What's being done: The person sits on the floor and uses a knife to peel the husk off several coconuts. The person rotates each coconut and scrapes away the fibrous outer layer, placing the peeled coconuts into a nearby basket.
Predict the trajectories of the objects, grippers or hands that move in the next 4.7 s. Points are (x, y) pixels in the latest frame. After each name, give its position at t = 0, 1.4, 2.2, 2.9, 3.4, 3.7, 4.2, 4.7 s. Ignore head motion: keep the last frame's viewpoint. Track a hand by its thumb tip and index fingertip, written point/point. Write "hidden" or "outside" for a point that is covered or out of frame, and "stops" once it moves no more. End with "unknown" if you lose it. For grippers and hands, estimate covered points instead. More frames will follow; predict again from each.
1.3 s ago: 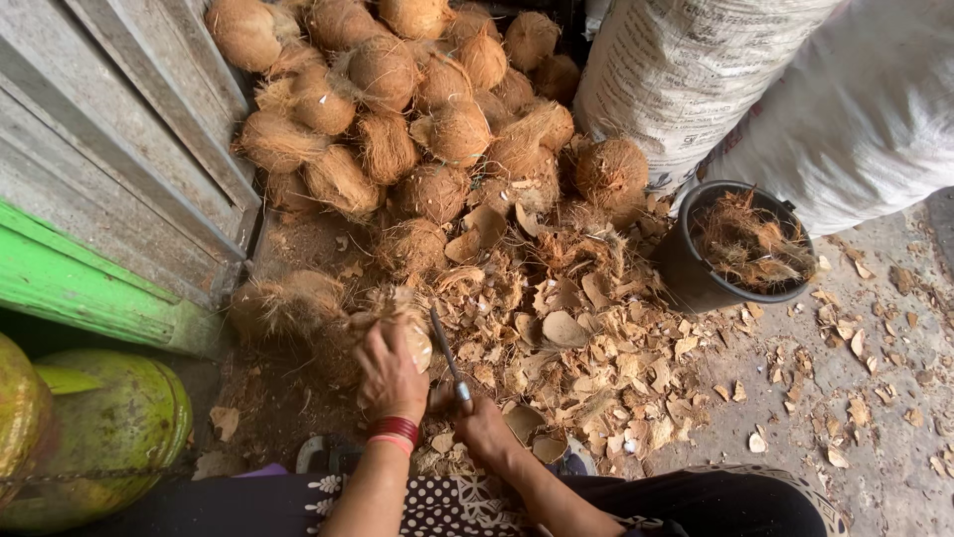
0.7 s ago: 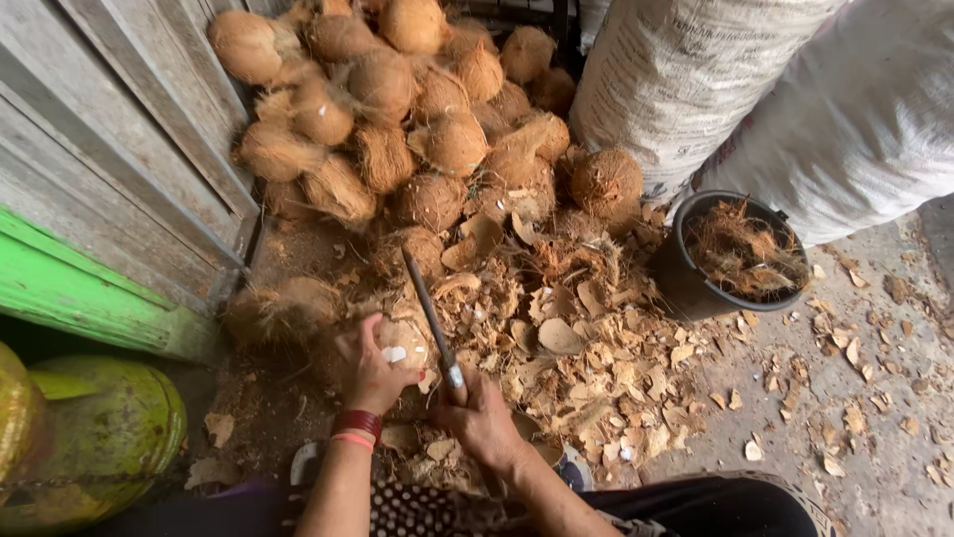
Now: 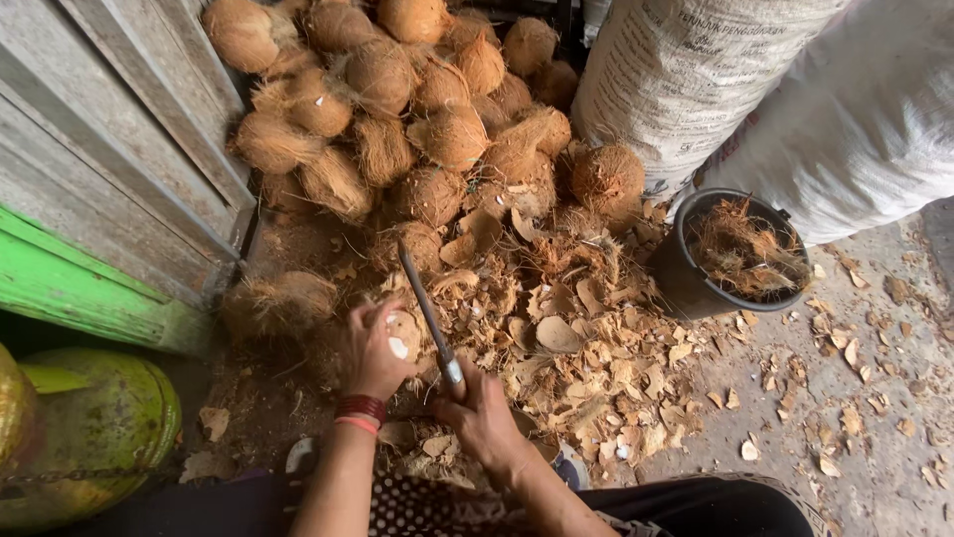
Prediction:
machete with wooden handle: (444, 352) (453, 339) (443, 373) (452, 370) (478, 347) (458, 373) (456, 369) (493, 348)
left hand: (420, 365)/(394, 301) (411, 377)/(394, 318) (406, 380)/(389, 313) (412, 372)/(414, 308) (410, 364)/(407, 314) (409, 380)/(397, 323) (418, 363)/(421, 316) (409, 346)/(394, 304)
right hand: (447, 409)/(451, 399) (446, 402)/(453, 394) (433, 423)/(437, 413) (442, 406)/(442, 397) (461, 398)/(468, 377) (453, 415)/(453, 419) (443, 425)/(449, 414) (459, 402)/(473, 404)

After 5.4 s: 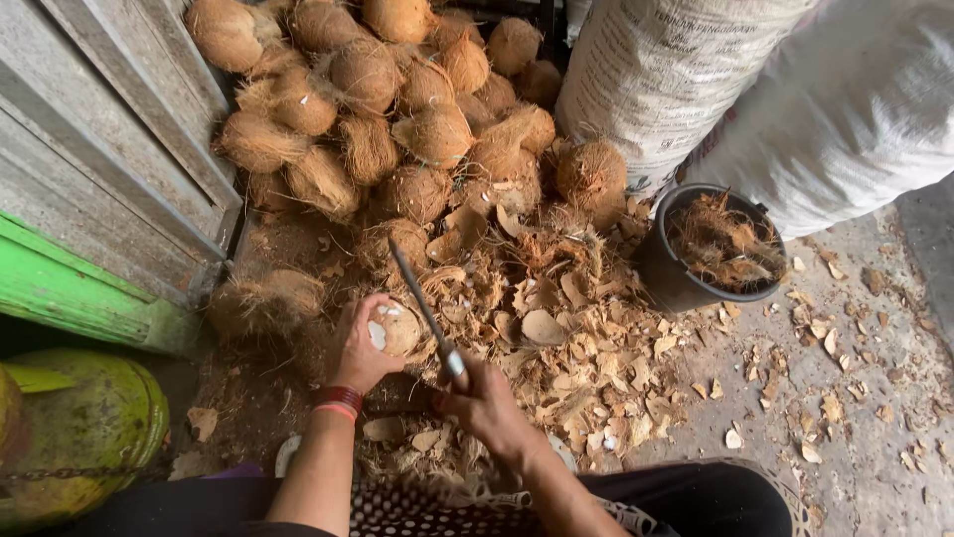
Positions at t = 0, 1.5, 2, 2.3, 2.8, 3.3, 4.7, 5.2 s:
machete with wooden handle: (443, 343) (436, 357) (453, 334) (425, 359) (417, 365) (432, 354) (404, 353) (410, 366)
tan coconut with white chipped patches: (389, 330) (373, 338) (380, 340) (369, 338) (367, 345) (369, 348) (351, 350) (359, 355)
left hand: (406, 359)/(387, 301) (400, 360)/(357, 308) (401, 372)/(357, 315) (387, 379)/(356, 313) (385, 378)/(364, 316) (388, 378)/(359, 323) (372, 366)/(333, 327) (385, 371)/(347, 327)
right hand: (445, 401)/(450, 392) (429, 412)/(431, 403) (434, 393)/(444, 392) (426, 421)/(428, 414) (416, 424)/(419, 411) (417, 401)/(419, 390) (421, 398)/(414, 397) (420, 412)/(414, 415)

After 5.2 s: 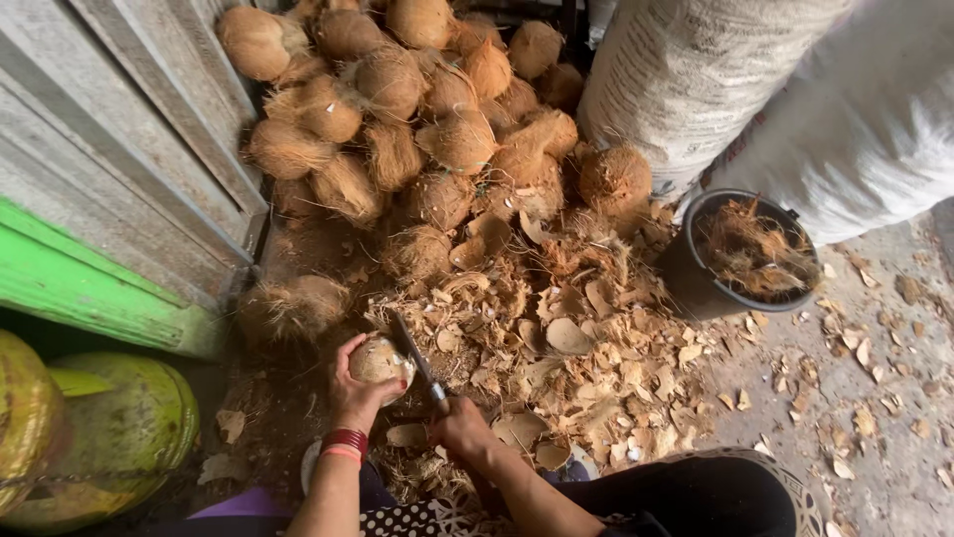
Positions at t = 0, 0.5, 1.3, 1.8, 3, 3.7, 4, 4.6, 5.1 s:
machete with wooden handle: (429, 379) (486, 344) (452, 380) (447, 384) (454, 370) (466, 362) (457, 372) (456, 370) (445, 382)
tan coconut with white chipped patches: (379, 367) (407, 344) (404, 340) (385, 338) (398, 349) (399, 350) (394, 354) (399, 345) (387, 351)
left hand: (405, 384)/(367, 338) (424, 379)/(402, 311) (422, 376)/(396, 312) (412, 363)/(367, 305) (414, 384)/(394, 309) (406, 396)/(407, 316) (417, 360)/(382, 316) (421, 376)/(388, 321) (409, 396)/(379, 316)
right hand: (438, 427)/(432, 429) (476, 407)/(482, 403) (454, 409)/(456, 411) (458, 431)/(453, 426) (463, 411)/(451, 414) (463, 413)/(461, 410) (460, 427)/(461, 425) (460, 409)/(450, 416) (437, 439)/(445, 434)

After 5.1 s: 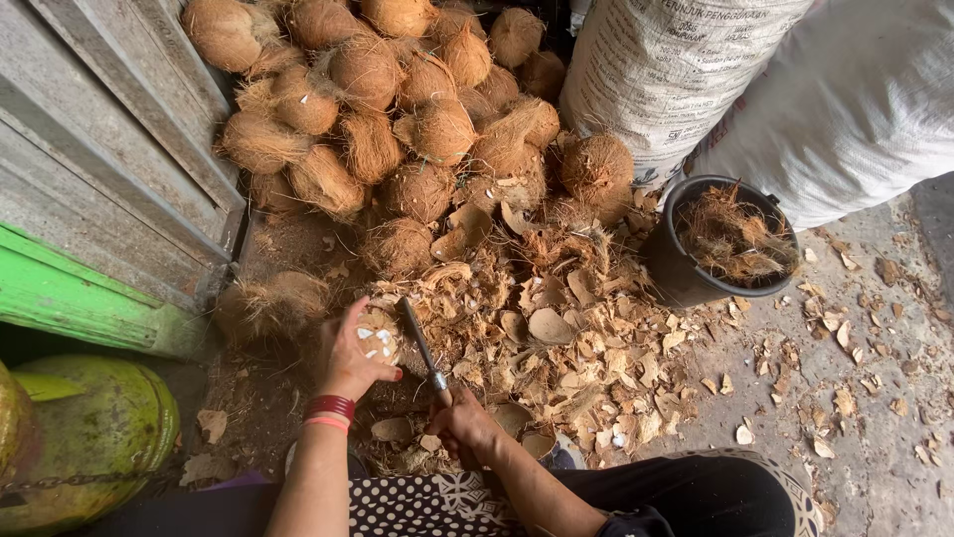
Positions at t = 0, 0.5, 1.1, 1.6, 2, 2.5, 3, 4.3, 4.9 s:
machete with wooden handle: (432, 367) (436, 362) (438, 360) (435, 353) (446, 358) (449, 344) (436, 352) outside outside
tan coconut with white chipped patches: (374, 337) (395, 341) (377, 330) (382, 332) (397, 335) (391, 326) (360, 333) outside outside
left hand: (397, 381)/(365, 303) (412, 353)/(389, 301) (418, 366)/(358, 297) (405, 365)/(377, 299) (412, 363)/(402, 301) (417, 358)/(392, 295) (383, 366)/(349, 304) outside outside
right hand: (426, 422)/(434, 418) (433, 411)/(433, 405) (446, 417)/(442, 409) (439, 405)/(438, 401) (441, 405)/(438, 403) (439, 396)/(440, 389) (448, 394)/(441, 397) outside outside

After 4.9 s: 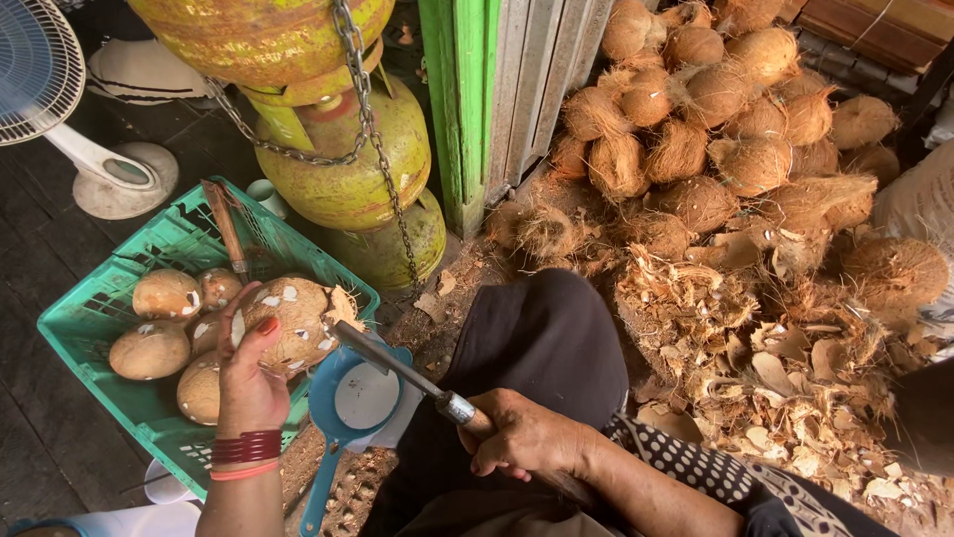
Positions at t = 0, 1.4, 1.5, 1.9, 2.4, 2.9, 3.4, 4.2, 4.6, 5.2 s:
machete with wooden handle: (432, 391) (417, 390) (408, 394) (401, 403) (400, 407) (406, 406) (405, 406) (408, 421) (407, 425) (447, 390)
tan coconut with white chipped patches: (289, 324) (304, 333) (299, 342) (285, 341) (279, 337) (282, 338) (279, 347) (288, 369) (297, 359) (302, 364)
left hand: (272, 327)/(255, 285) (291, 327)/(262, 297) (293, 332)/(255, 303) (286, 332)/(239, 298) (283, 327)/(225, 288) (285, 325)/(221, 287) (285, 330)/(222, 296) (290, 347)/(196, 317) (290, 354)/(200, 326) (321, 369)/(263, 348)
right hand: (478, 469)/(487, 453) (471, 445)/(471, 445) (460, 436)/(459, 438) (453, 438)/(449, 427) (454, 440)/(448, 426) (465, 444)/(452, 434) (468, 449)/(454, 441) (463, 459)/(453, 449) (462, 463)/(459, 455) (479, 457)/(482, 442)

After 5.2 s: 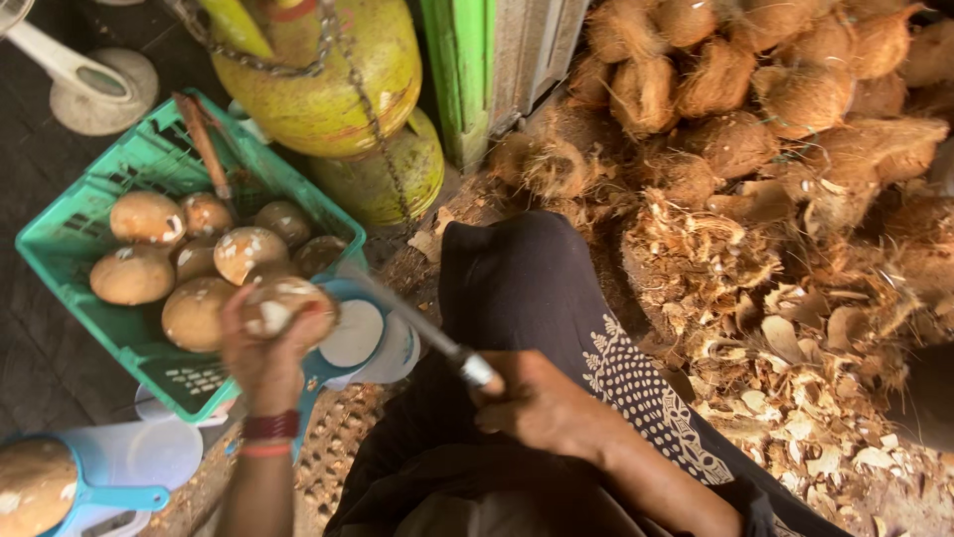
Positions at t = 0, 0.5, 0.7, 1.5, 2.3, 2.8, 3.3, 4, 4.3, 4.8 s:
machete with wooden handle: (450, 349) (564, 273) (510, 294) (677, 262) (688, 317) (702, 320) (706, 299) (696, 318) (698, 312) (718, 308)
tan coconut with white chipped patches: (288, 312) (346, 332) (346, 332) (346, 332) hidden hidden hidden hidden hidden hidden
smooth tan coconut with small white spots: (30, 486) (30, 486) hidden hidden (759, 230) (761, 237) (749, 227) (742, 245) (745, 233) (796, 216)
left hand: (315, 312)/(253, 285) (302, 290)/(244, 266) (273, 254)/(222, 228) (390, 193)/(330, 97) (661, 278)/(665, 195) (667, 280)/(687, 218) (664, 286)/(696, 223) (654, 284)/(700, 230) (640, 277)/(700, 231) (705, 266)/(690, 196)
right hand: (480, 422)/(485, 407) (550, 357)/(561, 354) (505, 374)/(515, 366) (662, 310)/(658, 314) (651, 350)/(663, 352) (669, 353)/(676, 351) (670, 332)/(675, 332) (668, 352)/(671, 351) (665, 335)/(680, 332) (673, 335)/(690, 334)

